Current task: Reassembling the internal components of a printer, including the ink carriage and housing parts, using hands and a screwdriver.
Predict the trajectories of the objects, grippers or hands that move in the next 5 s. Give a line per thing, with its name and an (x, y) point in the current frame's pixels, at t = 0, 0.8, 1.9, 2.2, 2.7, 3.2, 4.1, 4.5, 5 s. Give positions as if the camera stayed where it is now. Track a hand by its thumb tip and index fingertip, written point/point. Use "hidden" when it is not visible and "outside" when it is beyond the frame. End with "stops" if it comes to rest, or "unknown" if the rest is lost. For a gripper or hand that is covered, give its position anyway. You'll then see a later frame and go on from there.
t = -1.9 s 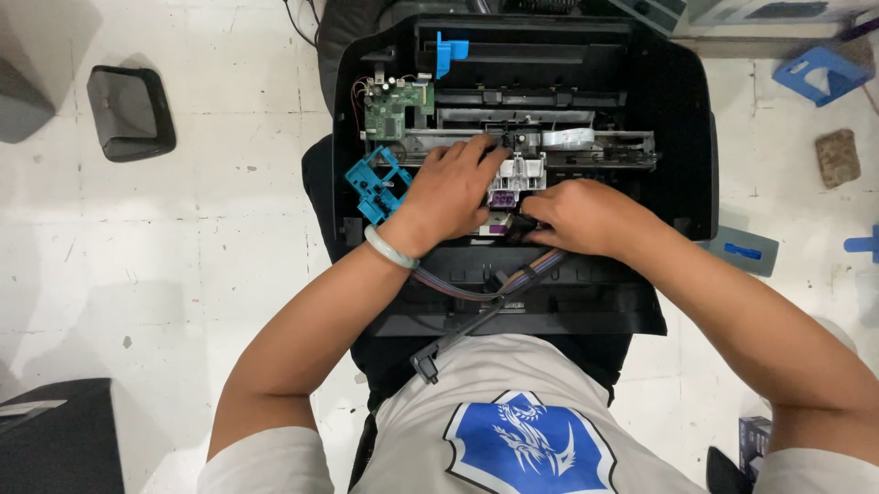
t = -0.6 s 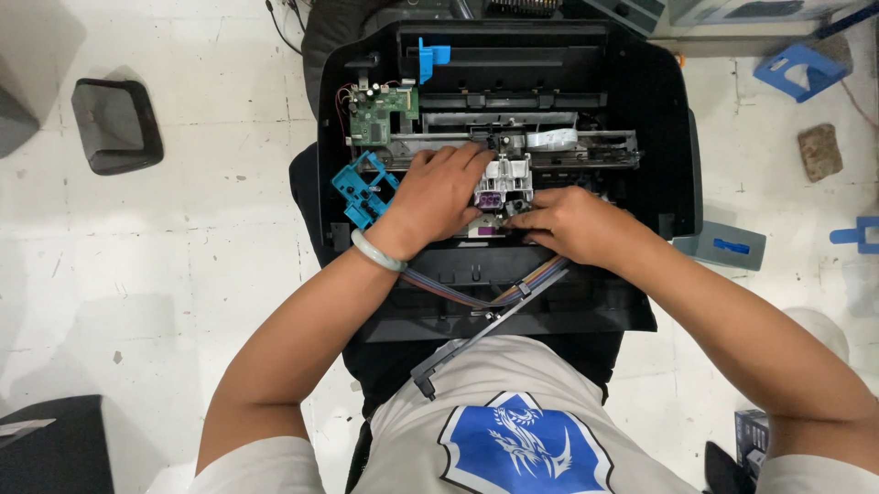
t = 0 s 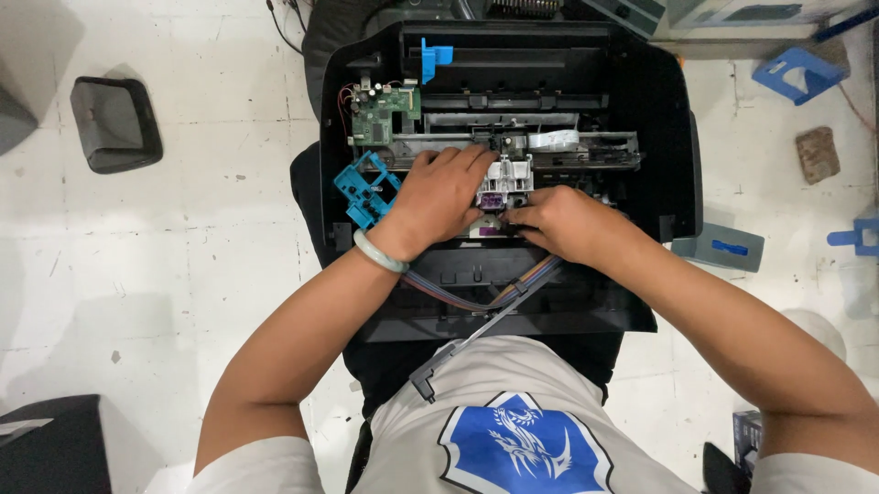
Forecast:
left hand: (476, 215)/(491, 155) (480, 220)/(492, 151) (501, 232)/(507, 157) (508, 232)/(518, 169) (509, 229)/(511, 175) (511, 233)/(513, 193) (507, 231)/(509, 191) (507, 231)/(510, 181) (445, 123)/(463, 93)
right hand: (525, 234)/(508, 222) (523, 228)/(528, 160) (522, 228)/(526, 160) (528, 233)/(527, 152) (523, 230)/(522, 158) (526, 237)/(521, 156) (527, 235)/(525, 159) (524, 234)/(520, 157) (525, 233)/(517, 154)

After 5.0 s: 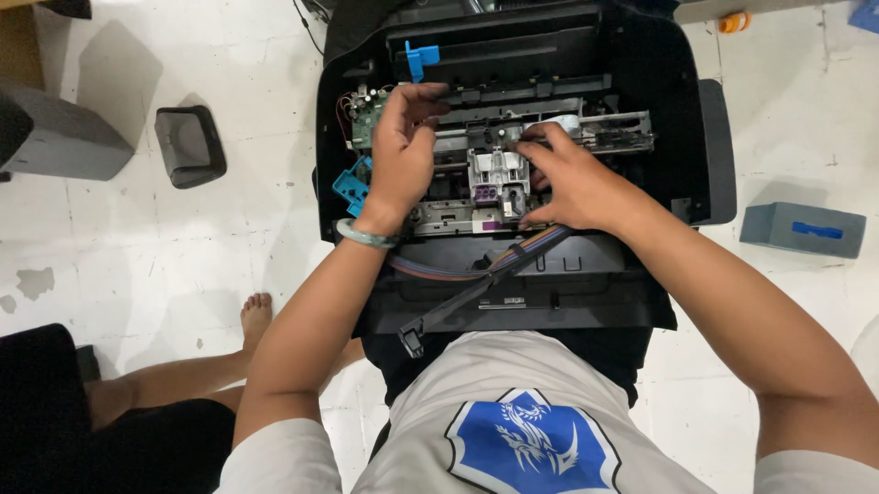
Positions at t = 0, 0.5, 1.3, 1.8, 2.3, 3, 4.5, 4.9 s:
left hand: (428, 126)/(441, 95) (438, 141)/(459, 129) (486, 200)/(501, 157) (492, 224)/(506, 154) (495, 222)/(507, 147) (497, 222)/(507, 147) (491, 223)/(504, 144) (485, 216)/(503, 140)
right hand: (525, 229)/(514, 148) (522, 232)/(517, 154) (525, 232)/(519, 159) (523, 229)/(519, 157) (528, 234)/(519, 159) (531, 224)/(521, 153) (533, 222)/(512, 216) (538, 228)/(513, 207)

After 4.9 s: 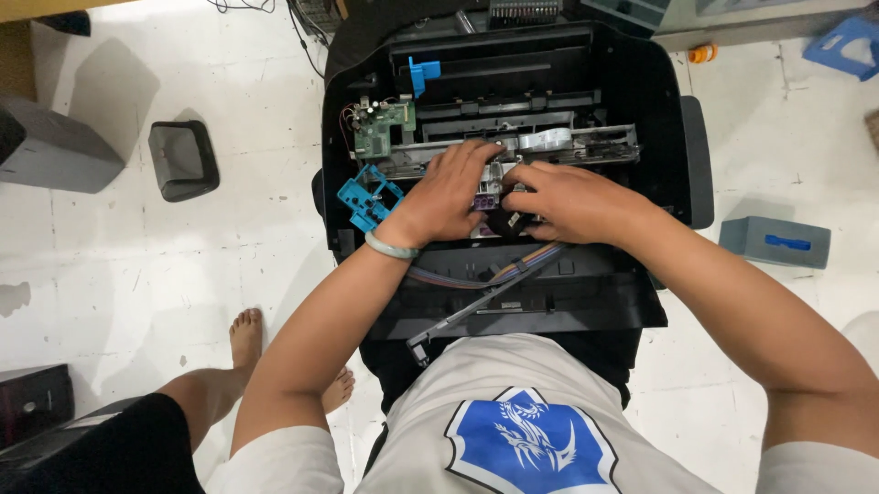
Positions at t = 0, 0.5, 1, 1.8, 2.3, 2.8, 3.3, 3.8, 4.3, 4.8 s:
right hand: (532, 229)/(509, 209) (529, 230)/(536, 204) (504, 225)/(535, 215) (518, 235)/(525, 216) (521, 229)/(529, 213) (511, 220)/(533, 193) (516, 221)/(526, 192) (515, 218)/(523, 185) (516, 217)/(522, 187) (516, 214)/(524, 196)

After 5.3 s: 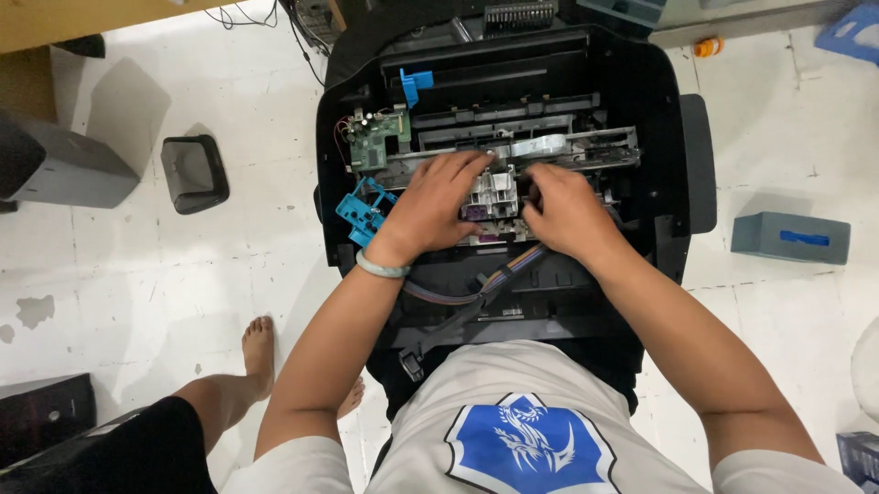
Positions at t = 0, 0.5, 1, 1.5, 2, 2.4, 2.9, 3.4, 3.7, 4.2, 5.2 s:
blue carriage cover with ink tubes: (365, 210) (365, 210) (386, 212) (386, 213) (408, 157) (456, 116) (480, 110) (483, 119) (497, 129) (474, 135) (485, 141)
left hand: (480, 232)/(490, 157) (474, 230)/(487, 155) (378, 214)/(351, 177) (382, 215)/(368, 175) (409, 168)/(399, 109) (455, 122)/(443, 79) (473, 120)/(468, 81) (476, 118)/(478, 92) (494, 129)/(501, 113) (456, 148)/(462, 122) (470, 157)/(475, 135)
right hand: (529, 204)/(525, 177) (526, 199)/(519, 157) (531, 200)/(517, 156) (538, 176)/(524, 143) (537, 157)/(531, 143) (516, 119)/(505, 109) (517, 118)/(501, 113) (532, 128)/(505, 79) (509, 132)/(502, 97) (501, 147)/(499, 128) (505, 154)/(505, 138)

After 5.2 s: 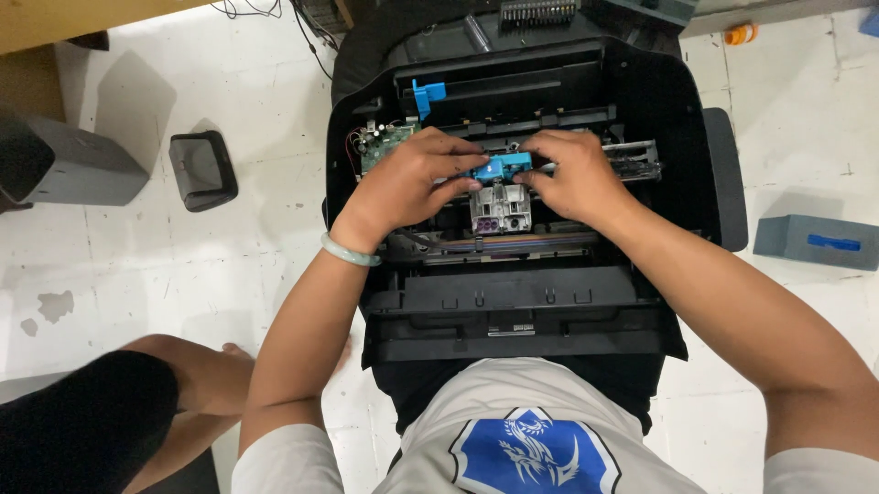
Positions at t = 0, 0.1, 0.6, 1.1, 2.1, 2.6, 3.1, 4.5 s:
blue carriage cover with ink tubes: (499, 167) (501, 167) (503, 177) (497, 201) (491, 211) (486, 211) stops
left hand: (482, 184)/(488, 159) (481, 184)/(489, 160) (481, 183)/(493, 166) (483, 218)/(493, 192) (474, 263)/(464, 237) (483, 273)/(468, 247) (478, 258)/(468, 255) (473, 253)/(473, 225)
right hand: (519, 173)/(520, 157) (519, 174)/(518, 156) (524, 184)/(514, 168) (537, 194)/(511, 186) (509, 229)/(514, 196) (511, 230)/(492, 203) (511, 238)/(491, 205) (510, 239)/(485, 190)

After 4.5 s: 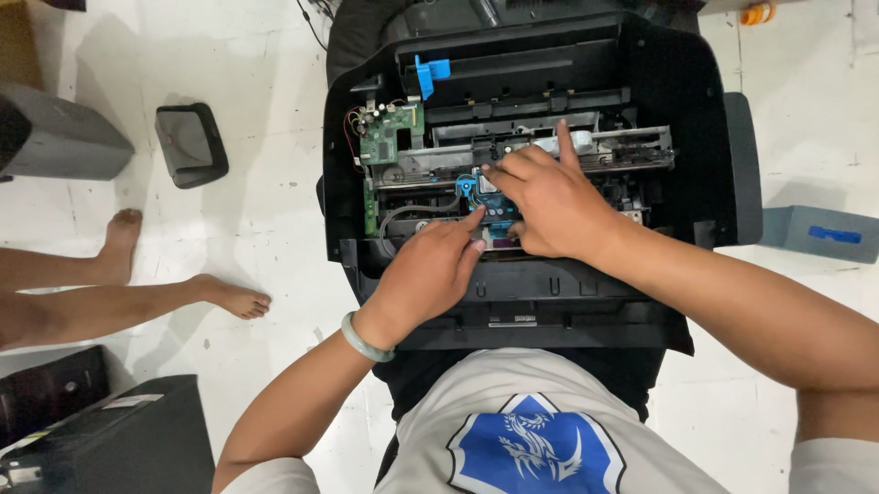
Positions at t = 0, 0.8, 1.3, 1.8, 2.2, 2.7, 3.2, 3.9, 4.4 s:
black inkjet printer: (525, 184) (525, 184) (525, 184) (524, 181) (525, 181) (530, 185) (537, 188) (535, 201) (531, 195)
blue carriage cover with ink tubes: (489, 202) (498, 198) (498, 197) (497, 199) (498, 200) (497, 211) (502, 211) (504, 223) (500, 216)
left hand: (480, 245)/(479, 214) (477, 217)/(476, 203) (479, 220)/(480, 209) (478, 221)/(479, 212) (477, 223)/(479, 213) (480, 241)/(484, 229) (475, 246)/(486, 233) (480, 243)/(486, 231) (476, 234)/(487, 215)
right hand: (516, 229)/(491, 177) (519, 216)/(512, 168) (518, 220)/(510, 172) (517, 222)/(508, 173) (520, 225)/(511, 171) (517, 243)/(511, 175) (520, 235)/(535, 183) (526, 245)/(542, 219) (522, 240)/(535, 207)

